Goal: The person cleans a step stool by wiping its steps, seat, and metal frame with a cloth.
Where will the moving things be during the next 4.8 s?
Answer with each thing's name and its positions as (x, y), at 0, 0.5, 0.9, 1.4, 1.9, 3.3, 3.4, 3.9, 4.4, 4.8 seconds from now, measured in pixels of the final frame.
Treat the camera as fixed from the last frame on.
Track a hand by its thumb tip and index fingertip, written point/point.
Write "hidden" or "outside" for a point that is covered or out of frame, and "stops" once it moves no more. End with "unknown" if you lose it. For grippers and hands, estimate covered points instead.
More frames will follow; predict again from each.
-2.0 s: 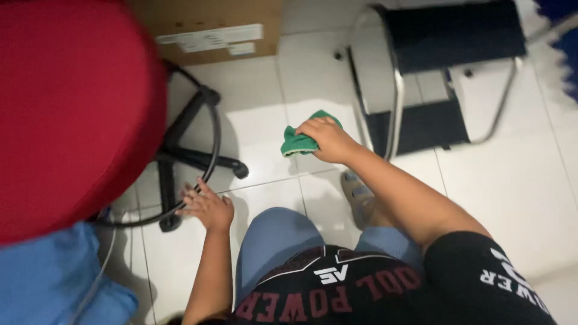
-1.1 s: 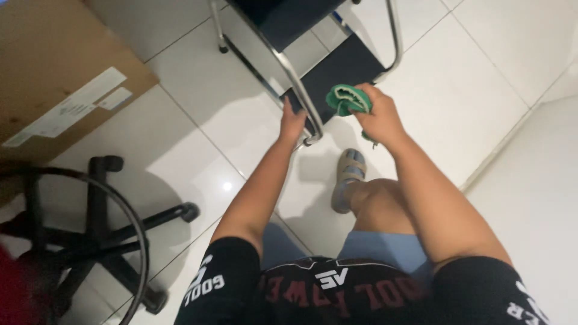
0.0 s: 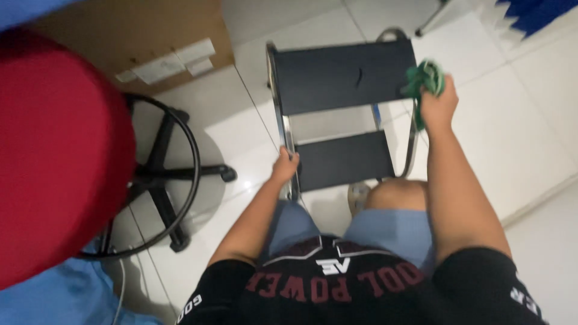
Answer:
green cleaning cloth: (424, 83) (393, 78) (305, 96) (345, 78) (397, 68) (313, 115) (334, 104) (300, 125) (334, 63) (320, 82)
black step stool with chrome frame: (341, 116) (320, 126) stops
left hand: (298, 154)/(287, 151) (276, 137)/(258, 109) (265, 141)/(254, 112) (264, 141)/(254, 113) (266, 141)/(253, 113) (264, 141)/(258, 113) (269, 141)/(257, 109) (258, 109)/(244, 86) (258, 106)/(238, 84) (258, 110)/(239, 85)
right hand: (425, 87)/(434, 77) (362, 77)/(377, 51) (285, 122)/(276, 87) (309, 86)/(324, 51) (371, 57)/(387, 38) (291, 128)/(293, 107) (321, 111)/(326, 94) (283, 147)/(277, 121) (298, 72)/(313, 42) (296, 97)/(300, 69)

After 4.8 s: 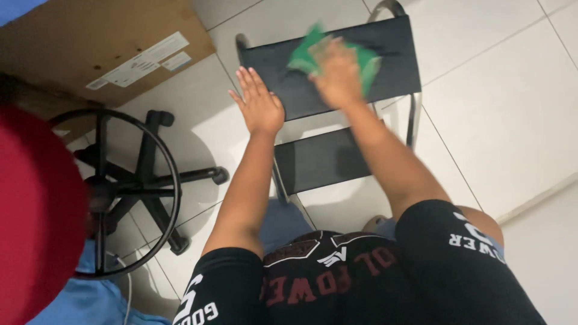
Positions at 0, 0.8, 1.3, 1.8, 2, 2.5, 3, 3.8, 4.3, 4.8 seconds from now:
green cleaning cloth: (334, 60) (402, 54) (271, 46) (286, 80) (347, 76) (349, 92) (379, 67) (325, 86) (408, 30) (288, 74)
left hand: (271, 96)/(249, 71) (272, 94)/(252, 68) (271, 91)/(242, 67) (281, 92)/(251, 66) (288, 88)/(257, 65) (288, 93)/(262, 66) (288, 95)/(264, 68) (284, 99)/(261, 71) (291, 123)/(258, 103) (291, 127)/(255, 109)
right hand: (310, 78)/(312, 47) (380, 52)/(399, 32) (244, 49)/(247, 23) (263, 93)/(257, 67) (328, 84)/(331, 54) (334, 103)/(337, 72) (351, 72)/(373, 37) (308, 98)/(310, 63) (377, 25)/outside (269, 93)/(254, 77)

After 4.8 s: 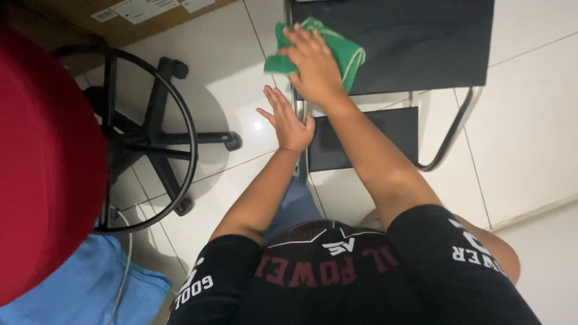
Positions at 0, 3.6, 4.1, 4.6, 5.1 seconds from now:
green cleaning cloth: (318, 56) hidden (419, 102) (366, 115) (304, 131)
left hand: (310, 114)/(275, 89) (300, 111)/(301, 96) (292, 111)/(305, 92) (291, 120)/(306, 95) (292, 149)/(262, 120)

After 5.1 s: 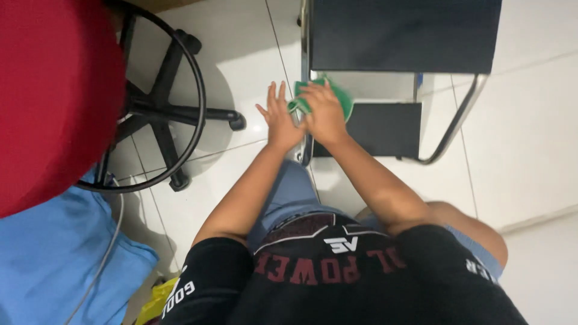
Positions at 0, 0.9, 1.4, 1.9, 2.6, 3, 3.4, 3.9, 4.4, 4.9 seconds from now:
green cleaning cloth: (323, 99) (327, 25) (324, 34) (321, 91) (317, 149) (307, 110) (314, 148) (314, 101) (313, 174) (327, 50)
left hand: (307, 118)/(282, 83) (315, 92)/(292, 61) (311, 89)/(283, 58) (312, 89)/(283, 54) (274, 153)/(244, 128) (288, 150)/(264, 121) (289, 142)/(264, 113) (290, 142)/(263, 112) (294, 141)/(267, 110) (329, 81)/(299, 47)
right hand: (309, 109)/(302, 95) (300, 30)/outside (290, 41)/(290, 12) unknown

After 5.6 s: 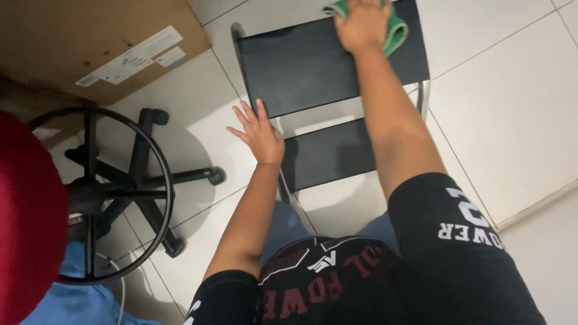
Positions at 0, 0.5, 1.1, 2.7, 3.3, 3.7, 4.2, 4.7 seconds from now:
green cleaning cloth: (372, 23) (412, 51) (289, 89) hidden (314, 189) (296, 135) (309, 199) (291, 169)
left hand: (268, 126)/(258, 100) (267, 125)/(252, 100) (269, 125)/(250, 104) (258, 157)/(230, 142) (245, 174)/(217, 161) (254, 171)/(225, 155) (260, 170)/(234, 153) (261, 170)/(237, 148)
right hand: (334, 14)/outside (382, 43)/(407, 14) (266, 107)/(261, 73) unknown

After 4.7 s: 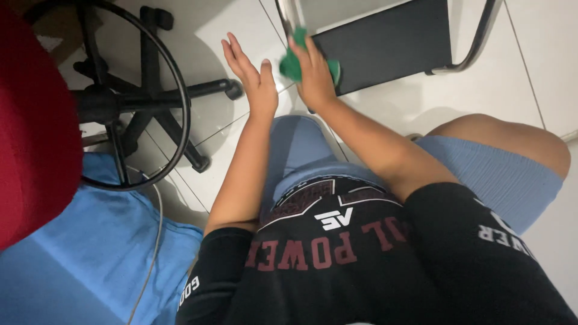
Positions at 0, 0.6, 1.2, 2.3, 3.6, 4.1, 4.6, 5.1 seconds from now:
green cleaning cloth: (305, 61) (304, 39) outside outside outside outside (437, 28) (442, 26)
left hand: (264, 63)/(229, 34) (261, 62)/(225, 35) (266, 66)/(222, 44) (266, 61)/(224, 33) (298, 18)/outside outside outside outside
right hand: (304, 78)/(294, 42) (301, 61)/(285, 20) outside outside outside outside (434, 45)/outside (435, 33)/outside

